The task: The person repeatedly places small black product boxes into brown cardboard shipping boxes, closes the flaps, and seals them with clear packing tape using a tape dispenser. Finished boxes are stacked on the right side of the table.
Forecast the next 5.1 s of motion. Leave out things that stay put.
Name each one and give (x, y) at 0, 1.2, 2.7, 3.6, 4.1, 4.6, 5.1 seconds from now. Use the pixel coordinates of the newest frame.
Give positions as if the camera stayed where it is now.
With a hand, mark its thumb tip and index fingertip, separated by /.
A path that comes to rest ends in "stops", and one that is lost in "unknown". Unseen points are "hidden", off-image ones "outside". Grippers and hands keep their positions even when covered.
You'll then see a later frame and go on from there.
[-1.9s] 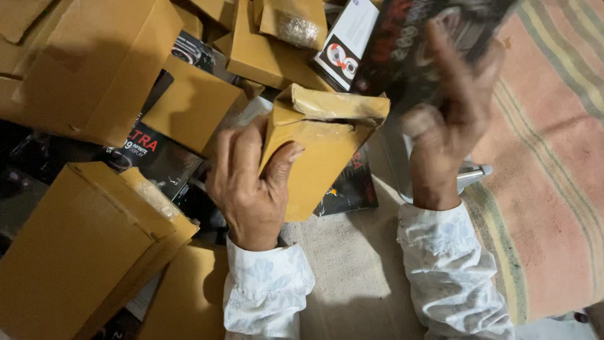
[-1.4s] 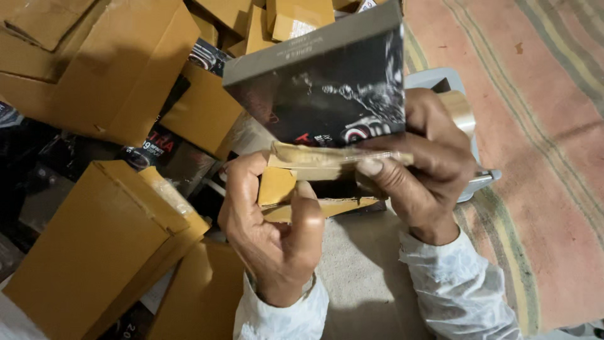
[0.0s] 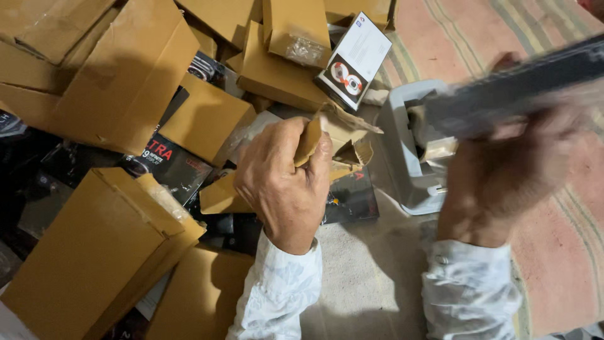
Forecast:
brown cardboard shipping box: (316, 161) (285, 150) (339, 143) (337, 145) (342, 142) (332, 142) (336, 132)
black smartwatch product box: (519, 90) (292, 143) (347, 129) (328, 132) hidden hidden hidden
left hand: (325, 135)/(302, 130) (259, 111)/(256, 124) (295, 129)/(267, 94) (284, 115)/(296, 107) (304, 120)/(303, 129) (297, 120)/(275, 125) (360, 136)/(331, 92)
right hand: (540, 110)/(565, 87) (311, 172)/(316, 139) (405, 118)/(402, 89) (390, 124)/(392, 131) (397, 121)/(394, 123) (375, 118)/(386, 107) (364, 108)/(377, 109)

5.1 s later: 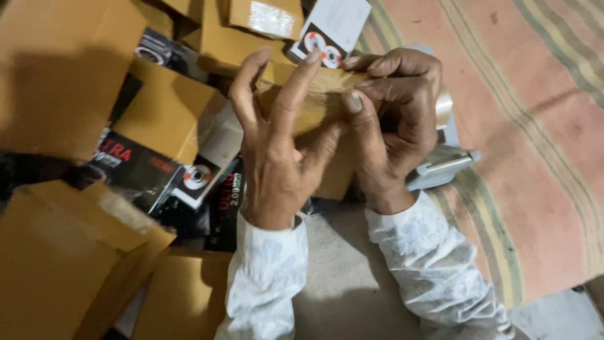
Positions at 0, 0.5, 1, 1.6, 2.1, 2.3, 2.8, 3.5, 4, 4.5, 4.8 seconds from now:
brown cardboard shipping box: (319, 123) (321, 147) (317, 183) (324, 187) (324, 190) (324, 187) (298, 191) (294, 208) (275, 223) (304, 204) (312, 202)
strip of clear packing tape: hidden hidden (458, 140) (462, 157) (451, 186) (447, 191) (434, 188) (405, 249) (347, 205) (362, 184) (314, 181)
left hand: (347, 126)/(311, 73) (351, 183)/(309, 80) (412, 212)/(392, 152) (433, 175)/(396, 158) (422, 187)/(391, 163) (422, 220)/(398, 152) (371, 215)/(371, 159) (356, 245)/(346, 145) (351, 259)/(340, 151) (368, 239)/(300, 126) (354, 271)/(203, 160)
right hand: (352, 92)/(368, 94) (330, 101)/(342, 110) (485, 130)/(480, 143) (480, 172)/(479, 182) (456, 184)/(457, 187) (457, 186)/(456, 184) (443, 182)/(443, 188) (415, 248)/(417, 256) (357, 210)/(371, 208) (375, 244)/(398, 189) (365, 206)/(368, 163)

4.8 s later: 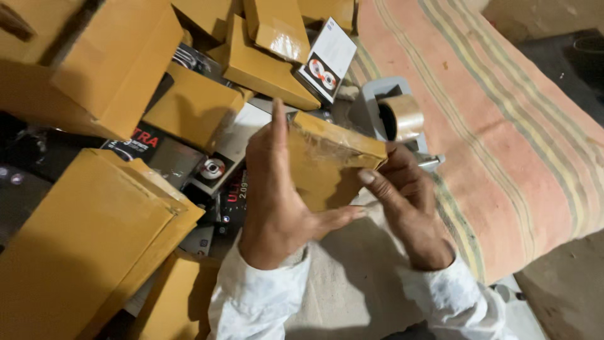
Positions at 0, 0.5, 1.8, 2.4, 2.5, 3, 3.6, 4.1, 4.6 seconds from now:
brown cardboard shipping box: (328, 165) (323, 168) (297, 169) (297, 155) (296, 156) (306, 139) (295, 156) (348, 157) (314, 153)
left hand: (363, 215)/(270, 112) (310, 148)/(283, 117) (247, 145)/(232, 115) (265, 131)/(257, 126) (264, 131)/(263, 130) (231, 137)/(248, 131) (266, 150)/(224, 106) (306, 143)/(300, 140) (271, 131)/(275, 135)
right hand: (365, 173)/(364, 146) (343, 141)/(347, 124) (356, 143)/(355, 141) (355, 129)/(359, 147) (346, 131)/(358, 140) (365, 126)/(375, 126) (325, 144)/(352, 114) (306, 146)/(308, 132) (294, 142)/(304, 104)

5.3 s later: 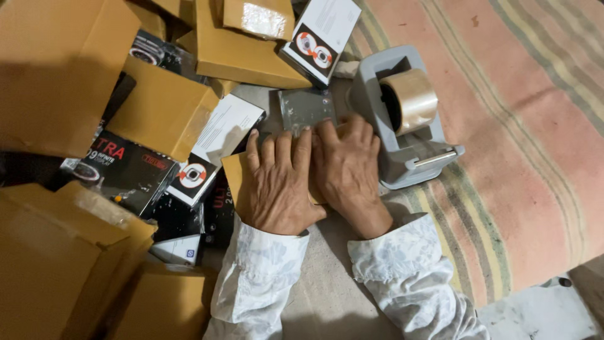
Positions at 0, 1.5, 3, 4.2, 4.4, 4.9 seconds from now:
brown cardboard shipping box: (293, 178) (272, 160) (297, 217) (512, 101) outside (544, 93)
left hand: (322, 209)/(304, 129) (236, 166)/(179, 128) (294, 187)/(288, 170) (220, 168)/(233, 132) (241, 160)/(249, 137) (220, 152)/(241, 144)
right hand: (317, 139)/(325, 128) (332, 130)/(351, 91) (311, 189)/(316, 162) outside/(591, 133) outside (316, 107)/(332, 74)

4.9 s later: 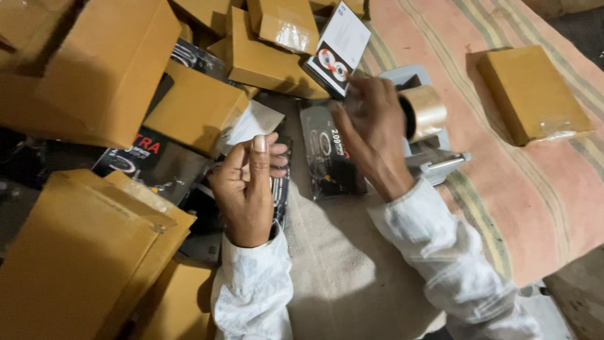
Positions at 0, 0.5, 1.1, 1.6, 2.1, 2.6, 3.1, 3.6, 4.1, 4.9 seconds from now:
brown cardboard shipping box: (283, 23) outside (272, 215) (278, 239) (304, 250) (284, 247) (267, 264) (236, 273) (243, 263) (255, 241)
black smartwatch product box: (330, 151) (330, 151) (330, 151) (330, 151) (330, 151) (346, 155) (495, 247) (468, 206) (447, 200) (303, 243)
left hand: (260, 142)/(275, 138) (261, 141)/(273, 137) (368, 259)/(296, 164) (316, 240)/(312, 194) (301, 212)/(302, 194) (289, 214)/(297, 185) (299, 210)/(312, 185) (294, 205)/(307, 185) (294, 199)/(300, 189) (328, 217)/(308, 171)
right hand: (338, 109)/(354, 81) (275, 7)/outside (350, 245)/(365, 211) (353, 194)/(347, 177) (355, 158)/(352, 141) (383, 185)/(379, 176) (425, 258)/(443, 210) (420, 236)/(444, 209) (381, 241)/(401, 222) (318, 250)/(347, 214)

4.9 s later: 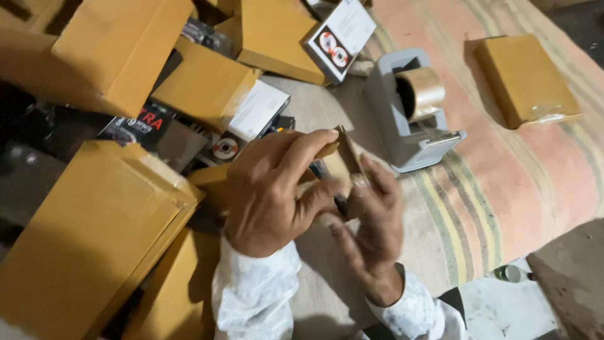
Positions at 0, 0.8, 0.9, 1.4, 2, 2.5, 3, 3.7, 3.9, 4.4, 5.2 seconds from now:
brown cardboard shipping box: (283, 184) (366, 185) (364, 181) (357, 182) (344, 181) (347, 180) (345, 161) (341, 155) (341, 155) (339, 153) (294, 199)
black smartwatch product box: (328, 184) (384, 179) (377, 173) hidden hidden hidden hidden hidden hidden hidden hidden
strip of clear packing tape: hidden hidden hidden hidden hidden hidden hidden (427, 128) (437, 123) (447, 165) (368, 200)
left hand: (343, 174)/(324, 135) (338, 161)/(330, 147) (332, 176)/(318, 134) (330, 155)/(339, 155) (325, 149)/(332, 153) (339, 172)/(343, 163) (357, 191)/(395, 121) (375, 194)/(394, 147) (370, 191)/(372, 163) (375, 189)/(392, 150) (331, 236)/(345, 198)
right hand: (326, 218)/(355, 181) (415, 175)/(433, 164) (407, 177)/(417, 155) (399, 181)/(394, 169) (389, 166)/(378, 155) (370, 190)/(375, 161) (380, 165)/(395, 147) (439, 129)/(437, 142) (443, 120)/(449, 137) (458, 160)/(455, 177) (381, 201)/(393, 213)

